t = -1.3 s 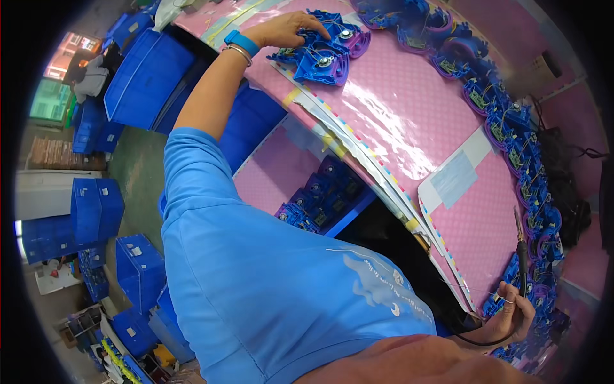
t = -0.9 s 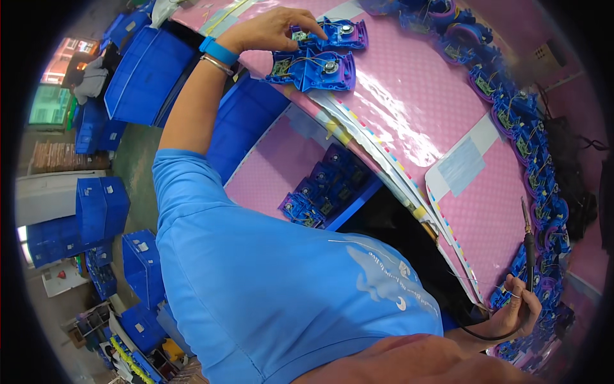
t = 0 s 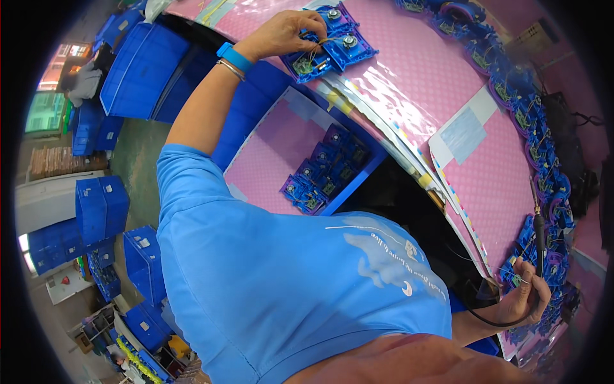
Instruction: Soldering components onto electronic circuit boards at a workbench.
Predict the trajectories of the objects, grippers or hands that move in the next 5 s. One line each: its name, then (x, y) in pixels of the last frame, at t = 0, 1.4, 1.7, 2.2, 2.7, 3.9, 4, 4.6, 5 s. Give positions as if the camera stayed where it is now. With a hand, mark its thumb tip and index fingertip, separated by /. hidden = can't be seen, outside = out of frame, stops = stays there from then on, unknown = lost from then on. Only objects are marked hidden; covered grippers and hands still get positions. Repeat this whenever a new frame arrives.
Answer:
soldering iron: (539, 230) (541, 240) (540, 255) (537, 283) (534, 290) (544, 264) (549, 255) (548, 235) (542, 243)
solder wire: (516, 276) hidden (512, 289) (505, 303) (503, 307) (486, 282) (495, 280) (508, 274) (501, 275)
blue plastic circuit assembly: hidden hidden (540, 130) (540, 130) (551, 187) (308, 103) (268, 121) (300, 115) hidden
left hand: (318, 50)/(323, 40) (272, 162)/(272, 155) (486, 120)/(499, 121) (541, 159)/(545, 151) (534, 153)/(539, 147) (296, 104)/(295, 91) (259, 127)/(256, 119) (305, 119)/(304, 119) (279, 95)/(269, 87)
right hand: (529, 274)/(533, 274) (531, 266)/(539, 269) (522, 285)/(530, 290) (516, 308)/(522, 312) (514, 311)/(519, 318) (528, 305)/(531, 307) (535, 298)/(538, 300) (541, 283)/(543, 283) (527, 282)/(537, 286)

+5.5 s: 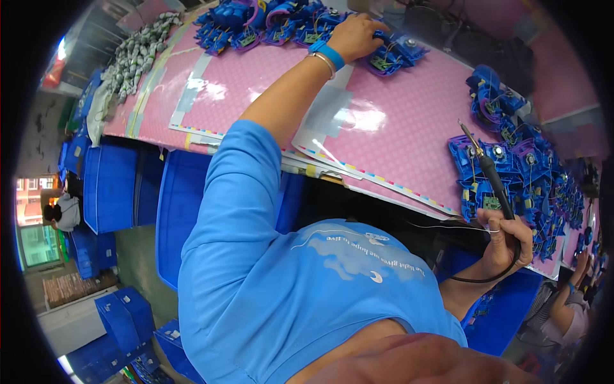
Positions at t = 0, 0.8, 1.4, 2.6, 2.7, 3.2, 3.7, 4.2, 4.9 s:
soldering iron: (491, 175) (499, 179) (485, 134) (482, 156) (487, 159) (483, 157) (487, 163) (495, 164) (450, 112)
solder wire: (460, 228) (459, 231) (468, 200) (464, 215) (466, 215) (465, 213) (463, 217) (467, 218) (459, 186)
blue plastic circuit assembly: (395, 55) (393, 74) (202, 208) hidden hidden hidden hidden hidden (245, 204)
blue plastic circuit assembly: hidden hidden hidden (324, 27) (325, 27) (345, 56) (348, 53) (228, 136) (232, 244)
left hand: (379, 36)/(384, 28) (379, 67)/(384, 62) (200, 216)/(196, 213) (304, 19)/(311, 12) (309, 21)/(315, 18) (332, 50)/(340, 45) (338, 50)/(342, 45) (208, 141)/(206, 135) (230, 251)/(230, 250)
right hand: (491, 220)/(503, 220) (500, 226)/(509, 225) (505, 182)/(511, 181) (491, 206)/(502, 203) (493, 207)/(503, 204) (490, 203)/(499, 200) (494, 209)/(503, 208) (504, 205)/(511, 206) (489, 163)/(498, 164)

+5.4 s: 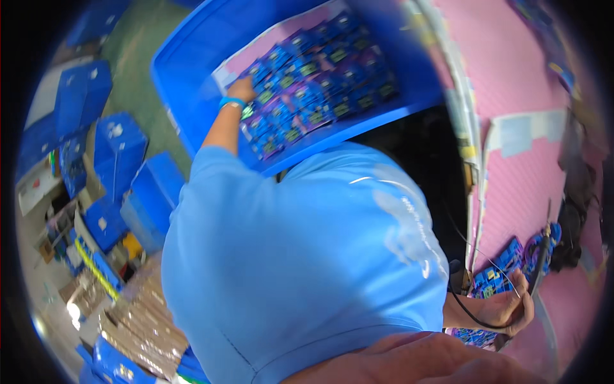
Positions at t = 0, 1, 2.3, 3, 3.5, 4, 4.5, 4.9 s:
soldering iron: (543, 250) (521, 268) (524, 266) (533, 248) (532, 248) (523, 264) (518, 267) (518, 265)
solder wire: (499, 269) (491, 285) (484, 281) (494, 274) (495, 271) (491, 285) (487, 283) (487, 282)
blue plastic circuit assembly: hidden (555, 78) (534, 101) (306, 11) hidden hidden hidden hidden
blue plastic circuit assembly: hidden hidden hidden hidden hidden (514, 0) (546, 46) (553, 56)
left hand: (252, 93)/(251, 82) (562, 69)/(554, 61) (512, 106)/(526, 118) (304, 15)/(310, 12) outside unknown
right hand: (524, 286)/(523, 294) (500, 289)/(505, 296) (500, 291)/(505, 299) (515, 284)/(518, 290) (511, 283)/(516, 289) (500, 290)/(504, 297) (496, 290)/(500, 296) (497, 288)/(500, 294)

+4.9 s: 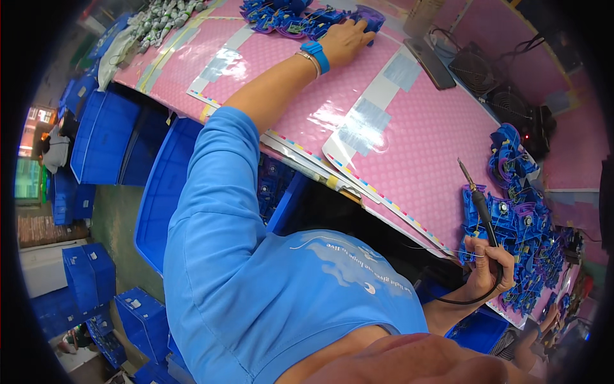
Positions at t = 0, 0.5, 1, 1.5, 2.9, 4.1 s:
soldering iron: (481, 206) (484, 207) (478, 175) (481, 186) (452, 151) (502, 239)
solder wire: (462, 252) (463, 255) (460, 235) (460, 239) (439, 218) (433, 284)
blue plastic circuit assembly: (353, 21) (382, 40) (193, 170) (193, 195) (193, 195) hidden
blue plastic circuit assembly: (293, 21) (293, 21) hidden hidden (179, 192) hidden
left hand: (363, 42)/(370, 39) (368, 43)/(374, 35) (193, 184)/(192, 178) (210, 170)/(208, 159) (178, 205)/(177, 197) (384, 175)/(389, 169)
right hand: (479, 247)/(488, 248) (481, 250)/(491, 250) (490, 225)/(498, 228) (491, 229)/(499, 233) (473, 200)/(483, 203) (490, 305)/(503, 304)

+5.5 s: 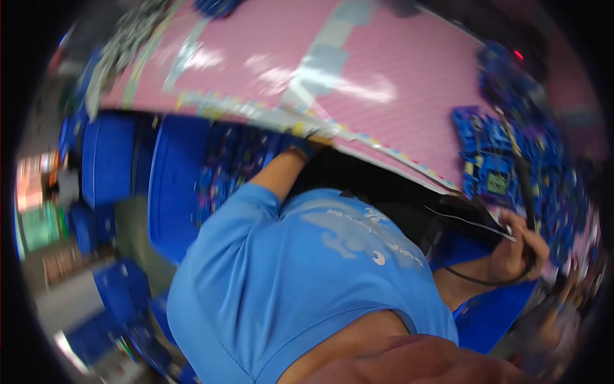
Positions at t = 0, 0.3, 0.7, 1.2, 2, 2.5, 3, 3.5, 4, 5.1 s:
soldering iron: (522, 173) (538, 172) (538, 170) (532, 170) (525, 154) (501, 98) (471, 75) (484, 84) (476, 77) (497, 106)
solder wire: (475, 224) (474, 220) (477, 222) (474, 225) (470, 211) (487, 176) (469, 150) (481, 150) (472, 146) (479, 177)
pink patterned divider sheet: hidden (342, 150) (270, 194) (106, 196) (216, 188) (235, 183) (251, 161) stops
blue plastic circuit assembly: hidden hidden hidden hidden hidden hidden (218, 3) outside outside (284, 7)
left hand: (356, 129)/(357, 121) (316, 173)/(322, 165) (216, 211)/(209, 203) (51, 282)/(41, 272) (272, 179)/(264, 157) (265, 189)/(259, 175) (178, 55)/(174, 47) outside outside (270, 9)/(272, 1)
right hand: (515, 230)/(526, 232) (531, 235)/(538, 240) (532, 236)/(537, 239) (530, 230)/(532, 233) (531, 218)/(532, 217) (532, 168)/(527, 168) (495, 133)/(509, 128) (502, 135)/(512, 136) (497, 127)/(508, 126) (511, 166)/(523, 165)

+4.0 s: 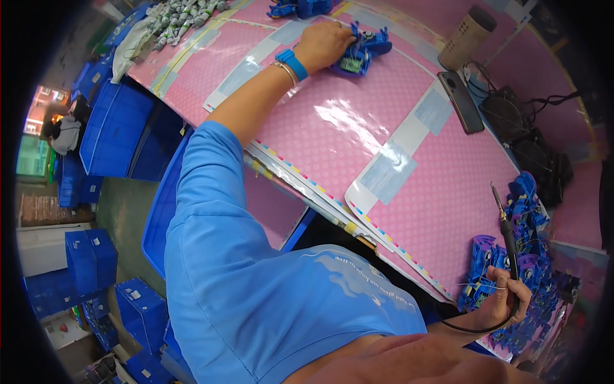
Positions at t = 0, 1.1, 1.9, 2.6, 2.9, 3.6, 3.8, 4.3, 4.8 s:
soldering iron: (508, 233) (510, 261) (520, 258) (517, 251) (509, 236) (497, 233) (502, 232) (497, 226) (496, 242)
solder wire: (480, 285) (474, 306) (473, 303) (473, 297) (479, 293) (473, 286) (477, 283) (474, 276) (470, 293)
blue plastic circuit assembly: (361, 50) (364, 66) (212, 203) (290, 203) stops
blue plastic circuit assembly: (299, 8) (346, 47) (200, 229) (283, 211) stops
blue plastic circuit assembly: hidden hidden hidden hidden hidden (291, 7) (308, 4) (309, 22) (317, 59)
blue plastic circuit assembly: hidden hidden hidden hidden hidden outside outside outside (314, 11)
left hand: (353, 40)/(348, 37) (352, 62)/(356, 53) (206, 194)/(203, 188) (277, 211)/(262, 196) (289, 220)/(267, 210) (266, 4)/outside outside (305, 26)/(317, 8) (316, 50)/(319, 42)
right hand: (502, 278)/(510, 279) (499, 306)/(507, 307) (511, 309)/(522, 310) (516, 303)/(520, 305) (513, 293)/(515, 296) (492, 280)/(503, 282) (496, 276)/(507, 276) (492, 268)/(502, 270) (489, 287)/(499, 288)

